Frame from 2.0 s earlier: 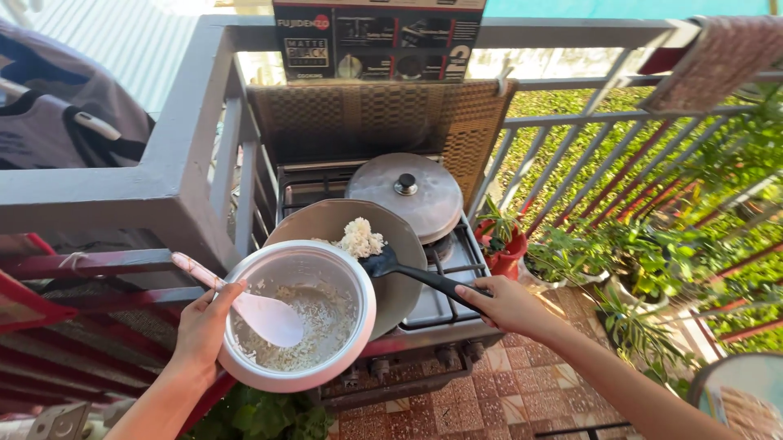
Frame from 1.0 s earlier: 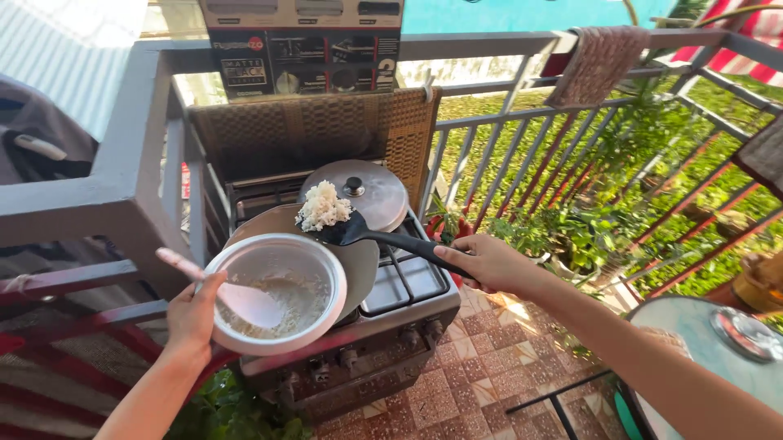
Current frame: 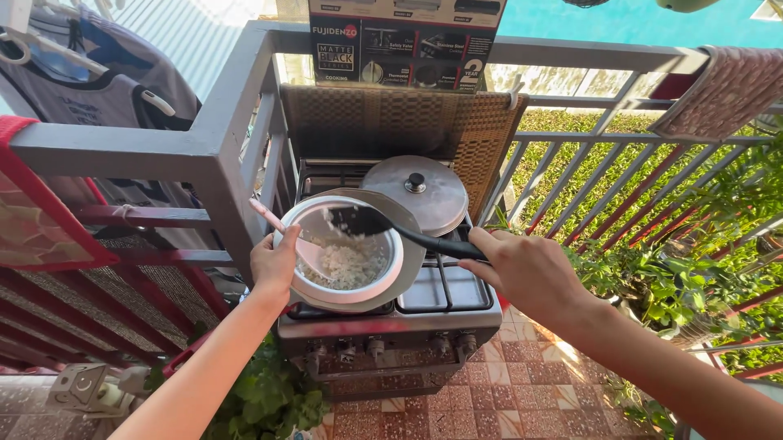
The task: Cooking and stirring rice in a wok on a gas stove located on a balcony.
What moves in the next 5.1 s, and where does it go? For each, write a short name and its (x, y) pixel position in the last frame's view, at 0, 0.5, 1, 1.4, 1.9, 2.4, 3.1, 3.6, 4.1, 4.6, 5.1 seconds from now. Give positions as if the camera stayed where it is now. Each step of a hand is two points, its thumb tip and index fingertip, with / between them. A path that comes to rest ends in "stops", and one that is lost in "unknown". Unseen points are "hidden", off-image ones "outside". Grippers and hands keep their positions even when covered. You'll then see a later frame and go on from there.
white rice cooker pot: (339, 251) (311, 263) (245, 291) (247, 295) (256, 289) (269, 296) (259, 308) (268, 305) (273, 299) (277, 299) (296, 295)
pink rice paddle: (296, 242) (262, 255) (183, 290) (187, 293) (196, 283) (211, 289) (194, 300) (204, 295) (214, 290) (221, 286) (245, 283)
black spatula: (410, 236) (432, 203) (374, 211) (381, 241) (371, 234) (421, 220) (407, 247) (390, 268) (396, 281) (412, 271) (432, 248)
left hand: (295, 228)/(299, 239) (261, 241)/(268, 252) (177, 269)/(188, 275) (178, 274)/(190, 280) (190, 267)/(200, 273) (207, 270)/(216, 278) (194, 282)/(205, 292) (203, 277)/(214, 288) (213, 272)/(223, 280) (219, 270)/(229, 277) (247, 267)/(252, 276)
right hand: (463, 263)/(486, 251) (490, 221)/(498, 239) (417, 229)/(415, 217) (447, 243)/(411, 232) (423, 238)/(391, 223) (439, 214)/(445, 205) (444, 225)/(459, 234) (426, 268)/(443, 264) (428, 286)/(446, 284) (454, 283)/(472, 282) (488, 263)/(509, 265)

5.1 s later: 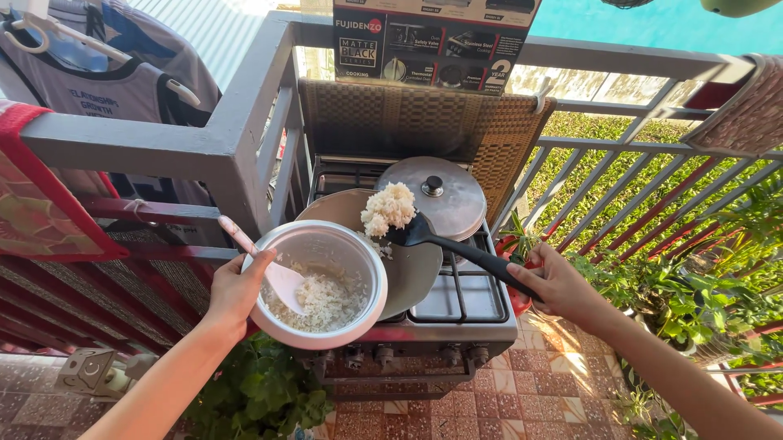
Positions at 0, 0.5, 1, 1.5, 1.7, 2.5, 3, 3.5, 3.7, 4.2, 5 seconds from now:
white rice cooker pot: (316, 284) (338, 268) (348, 265) (345, 264) (343, 265) (306, 269) (263, 283) (272, 288) (276, 290) (261, 296) (245, 301)
pink rice paddle: (268, 268) (292, 256) (301, 250) (299, 253) (295, 253) (252, 254) (200, 269) (206, 276) (212, 279) (192, 285) (178, 291)
black spatula: (455, 247) (438, 257) (424, 255) (434, 246) (441, 245) (434, 222) (389, 253) (397, 231) (392, 212) (403, 193) (435, 248)
left hand: (271, 252)/(274, 262) (293, 242)/(297, 251) (302, 239)/(308, 248) (300, 239)/(306, 250) (298, 239)/(303, 248) (253, 239)/(259, 244) (200, 254)/(210, 258) (209, 262)/(219, 265) (215, 263)/(224, 267) (194, 269)/(204, 275) (177, 274)/(188, 280)
right hand: (512, 266)/(534, 270) (490, 271)/(519, 258) (485, 291)/(495, 269) (506, 285)/(508, 263) (505, 273)/(514, 250) (482, 233)/(489, 229) (417, 258)/(412, 247) (431, 223)/(429, 222) (418, 213)/(418, 206) (432, 193)/(428, 182) (463, 220)/(471, 226)

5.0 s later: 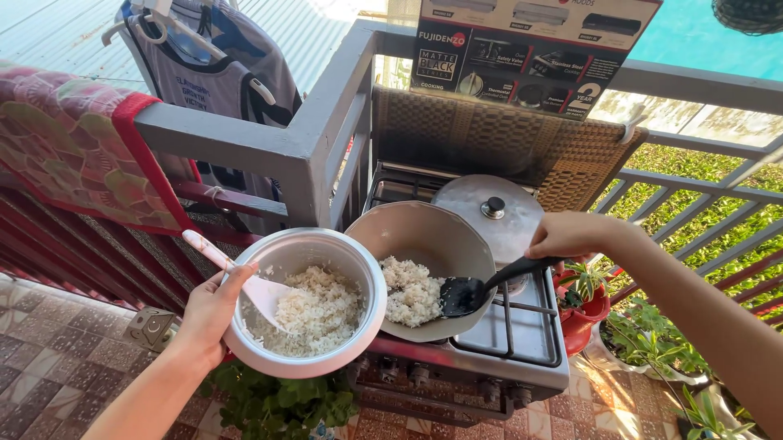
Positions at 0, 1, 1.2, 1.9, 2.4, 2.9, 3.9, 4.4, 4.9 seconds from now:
white rice cooker pot: (305, 302) (316, 303) (318, 302) (346, 303) (377, 290) (396, 289) (376, 285) (381, 290) (429, 286)
pink rice paddle: (248, 282) (258, 279) (263, 278) (296, 276) (332, 266) (350, 266) (331, 263) (333, 263) (386, 255)
black spatula: (495, 280) (456, 288) (456, 295) (501, 299) (532, 287) (509, 293) (522, 281) (480, 306) (518, 316)
left hand: (250, 267)/(257, 273) (263, 264)/(270, 272) (267, 264)/(274, 270) (301, 261)/(304, 272) (337, 253)/(338, 263) (354, 252)/(357, 260) (334, 249)/(336, 256) (337, 249)/(342, 254) (392, 242)/(395, 248)
right hand: (531, 255)/(538, 262) (493, 291)/(516, 309) (493, 300)/(517, 308) (558, 319)/(574, 331) (603, 316)/(621, 327) (589, 354)/(627, 338) (583, 310)/(591, 318) (515, 318)/(525, 328) (516, 275)/(502, 283)

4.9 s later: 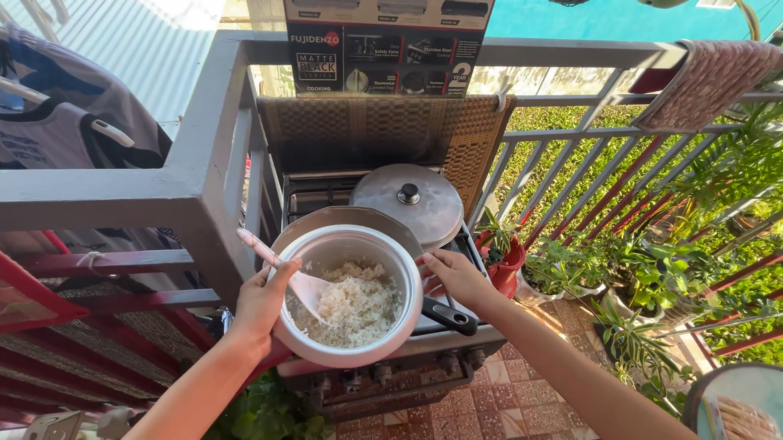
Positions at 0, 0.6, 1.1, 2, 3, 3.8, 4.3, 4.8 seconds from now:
white rice cooker pot: (345, 295) (430, 236) (471, 264) (459, 274) (459, 265) (469, 267) stops
pink rice paddle: (291, 277) (397, 211) (456, 232) (444, 241) (436, 235) stops
black spatula: (438, 312) (438, 312) (438, 312) (438, 312) (438, 312) (406, 252) (326, 279) (384, 274)
beige wok with red handle: (349, 263) (349, 263) (349, 263) (349, 263) (349, 263) (344, 278) stops
left hand: (294, 263)/(301, 267) (402, 198)/(403, 206) (465, 228)/(440, 224) (455, 243)/(426, 231) (412, 239)/(398, 212) (253, 392)/(234, 357) (247, 392)/(241, 359) (240, 401)/(230, 363)
right hand: (426, 256)/(417, 267) (496, 220)/(483, 229) (530, 275)/(522, 279) (521, 278)/(513, 281) (507, 255)/(522, 231) (432, 276)/(437, 258) (398, 284)/(376, 284) (426, 264)/(427, 253)

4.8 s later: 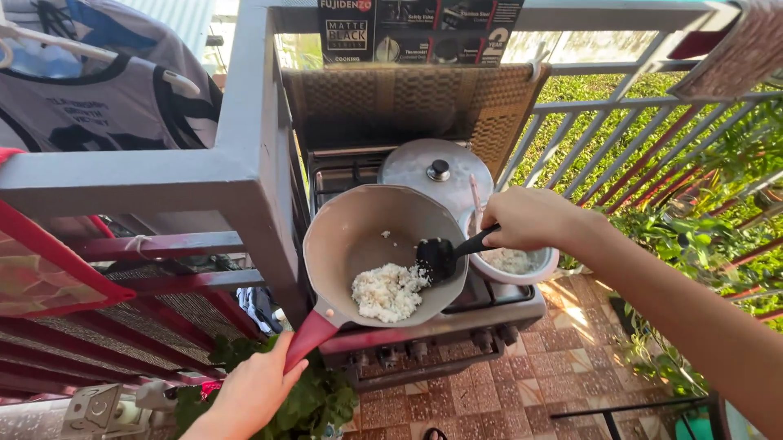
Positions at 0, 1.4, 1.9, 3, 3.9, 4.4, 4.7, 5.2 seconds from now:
pink rice paddle: (476, 208) (476, 208) (476, 208) (476, 208) (508, 224) (518, 219) (520, 217) (498, 202)
black spatula: (462, 248) (406, 237) (409, 277) (461, 270) (463, 263) (468, 265) (469, 264) (465, 259)
left hand: (303, 363)/(289, 328) (284, 362)/(270, 328) (279, 364)/(262, 332) (484, 175)/(477, 146) (493, 215)/(499, 210) (487, 230)/(510, 216) (487, 229)/(510, 216) (468, 208)/(471, 197)
right hand: (489, 239)/(487, 229) (455, 221)/(445, 210) (461, 263)/(450, 250) (467, 319)/(466, 285) (467, 317)/(463, 279) (467, 315)/(464, 278) (469, 313)/(466, 276) (479, 300)/(478, 274)

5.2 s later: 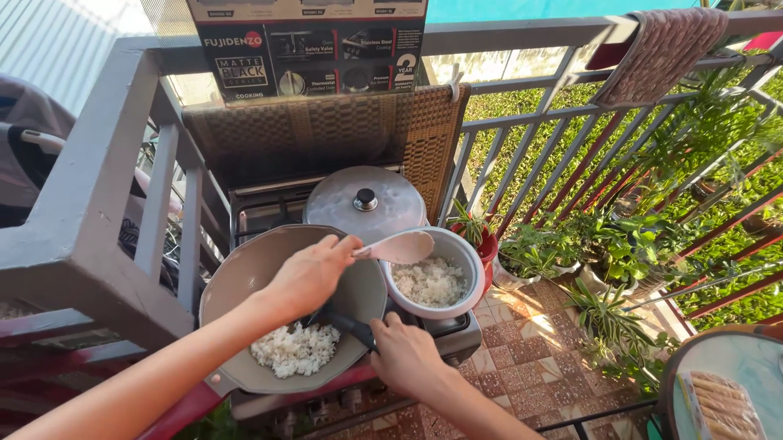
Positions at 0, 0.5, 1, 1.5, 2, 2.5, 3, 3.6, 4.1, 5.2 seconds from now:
pink rice paddle: (387, 249) (241, 337) (236, 372) (231, 345) (245, 327) (257, 311) (271, 308) (289, 303) (353, 270) (403, 260)
black spatula: (340, 321) (353, 305) (300, 314) (370, 288) (344, 329) (318, 340) (341, 329) (375, 327) (443, 303) (488, 278)
left hand: (350, 261)/(355, 249) (187, 360)/(192, 346) (203, 371)/(200, 368) (195, 381)/(202, 347) (225, 347)/(230, 345) (242, 336)/(240, 336) (236, 328)/(245, 323) (253, 321)/(257, 316) (331, 277)/(330, 274) (382, 254)/(383, 251)
right hand: (378, 356)/(377, 326) (408, 327)/(390, 299) (371, 322)/(346, 299) (413, 280)/(402, 270) (389, 326)/(391, 319) (356, 360)/(353, 333) (388, 349)/(380, 321) (423, 350)/(417, 321) (492, 333)/(487, 303) (534, 307)/(522, 283)

